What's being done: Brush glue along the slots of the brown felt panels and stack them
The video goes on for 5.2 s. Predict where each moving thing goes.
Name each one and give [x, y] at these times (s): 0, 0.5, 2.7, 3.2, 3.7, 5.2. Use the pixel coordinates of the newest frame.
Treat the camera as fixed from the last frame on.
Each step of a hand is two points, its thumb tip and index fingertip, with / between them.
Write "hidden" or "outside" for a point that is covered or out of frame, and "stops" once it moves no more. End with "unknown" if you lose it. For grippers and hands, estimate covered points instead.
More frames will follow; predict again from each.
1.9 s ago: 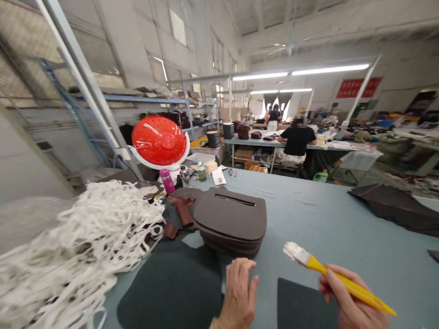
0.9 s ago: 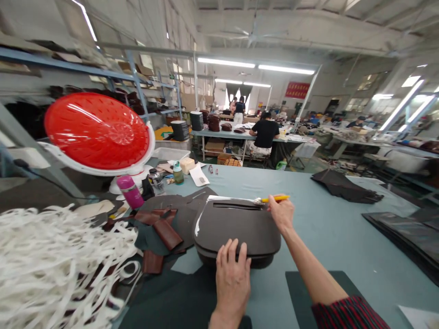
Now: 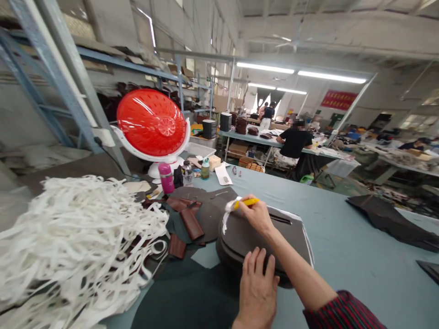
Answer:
yellow-handled glue brush: [242, 204] [247, 251] hidden hidden hidden outside
brown slotted felt panel: [266, 238] [266, 238] [266, 238] [276, 206] [339, 319] outside
left hand: [275, 276]/[275, 258] [221, 226]/[225, 220] unknown
right hand: [243, 200]/[241, 202] [247, 251]/[248, 254] unknown

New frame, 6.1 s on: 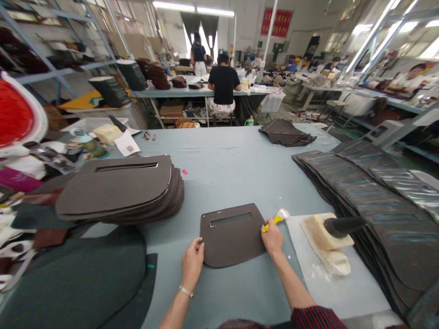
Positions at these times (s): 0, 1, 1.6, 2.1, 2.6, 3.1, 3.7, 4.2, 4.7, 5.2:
yellow-handled glue brush: [275, 220] [277, 209] [205, 243] [224, 241] [272, 217] [237, 194] [17, 180] [141, 150] [133, 198] [42, 221]
brown slotted felt panel: [233, 236] [237, 219] [221, 205] stops
dark green fabric panel: [75, 279] [75, 279] [172, 280] [193, 272] [235, 237] [221, 230] stops
left hand: [201, 244]/[201, 240] [188, 230]/[185, 223] [179, 279]/[183, 273] [161, 279]/[155, 275] [209, 241]/[208, 230] [164, 231]/[161, 220] [92, 208]/[91, 197] [87, 208]/[92, 198] [80, 210]/[90, 199] [27, 191]/[51, 190]
right hand: [264, 225]/[266, 224] [264, 214]/[264, 209] [198, 261]/[198, 258] [225, 259]/[216, 257] [267, 228]/[262, 223] [231, 202]/[234, 193] [11, 174]/[20, 174] [136, 147]/[143, 150] [133, 189]/[136, 198] [38, 222]/[41, 223]

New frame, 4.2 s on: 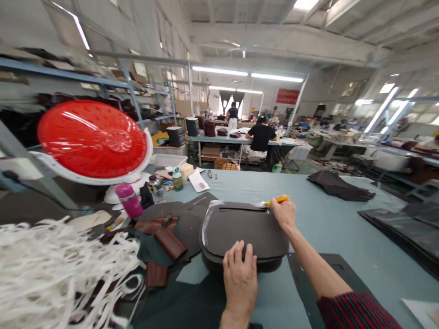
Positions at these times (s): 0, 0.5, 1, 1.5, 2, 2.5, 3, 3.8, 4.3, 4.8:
yellow-handled glue brush: [274, 202] [318, 258] [257, 271] [234, 209] [254, 199] [231, 212] [300, 228] [304, 229] [294, 236] outside
brown slotted felt panel: [245, 230] [245, 230] [245, 230] [245, 230] [245, 230] [245, 230] [245, 230] [239, 229] [246, 224] [314, 318]
left hand: [252, 257]/[252, 246] [255, 260]/[255, 248] [216, 233]/[220, 233] [234, 243]/[230, 232] [233, 243]/[230, 231] [233, 243]/[230, 232] [255, 240]/[258, 233] [279, 220]/[274, 225] [266, 236]/[261, 224] [308, 315]/[302, 299]
right hand: [273, 199]/[272, 202] [317, 248]/[320, 258] [256, 271]/[254, 272] [233, 207]/[231, 207] [252, 199]/[250, 200] [236, 212]/[233, 213] [295, 224]/[292, 220] [295, 227]/[289, 227] [285, 235]/[281, 237] outside

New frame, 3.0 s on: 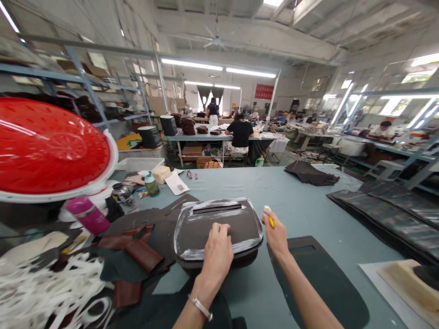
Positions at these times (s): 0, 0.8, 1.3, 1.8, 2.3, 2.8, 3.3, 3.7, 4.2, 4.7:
yellow-handled glue brush: [270, 218] [270, 219] [262, 227] [357, 303] [383, 290] [363, 271] [360, 271] [358, 268] [356, 266] [357, 264]
brown slotted felt panel: [217, 228] [215, 226] [220, 228] [297, 310] [339, 307] [331, 294] stops
left hand: [226, 236]/[230, 229] [249, 213]/[245, 219] [214, 237]/[214, 224] [268, 301]/[266, 287] [306, 305]/[298, 317] [297, 297]/[293, 302] [302, 299]/[296, 291] [300, 299]/[294, 289] stops
right hand: [265, 215]/[263, 211] [261, 219]/[258, 219] [253, 227]/[251, 229] [346, 301]/[351, 301] [369, 290]/[368, 290] [354, 275]/[353, 275] [350, 274]/[350, 274] stops

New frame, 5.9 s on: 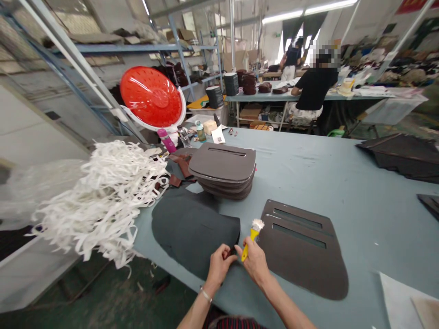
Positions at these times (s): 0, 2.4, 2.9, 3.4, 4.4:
yellow-handled glue brush: [252, 239] outside hidden hidden [255, 149]
dark green fabric panel: [199, 236] hidden [282, 250] stops
right hand: [238, 246]/[243, 247] outside unknown

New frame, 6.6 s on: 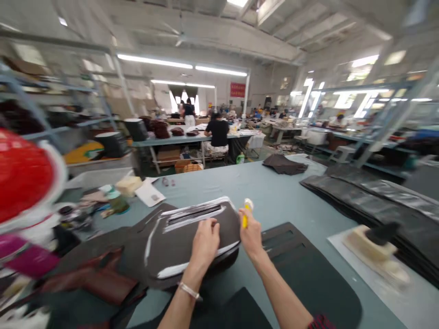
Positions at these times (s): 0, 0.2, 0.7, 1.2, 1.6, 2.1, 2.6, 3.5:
yellow-handled glue brush: [246, 214] [241, 215] [242, 225] [312, 254] [371, 300] [354, 270] [354, 273] [351, 272]
brown slotted felt panel: [192, 238] [198, 222] [199, 230] [253, 269] [310, 314] [312, 299] [315, 297] [311, 297]
right hand: [240, 213]/[235, 211] [237, 222]/[234, 216] [234, 233]/[233, 223] [301, 255]/[300, 251] [356, 297]/[359, 298] [347, 277]/[347, 277] [348, 278]/[347, 277] [344, 277]/[345, 276]

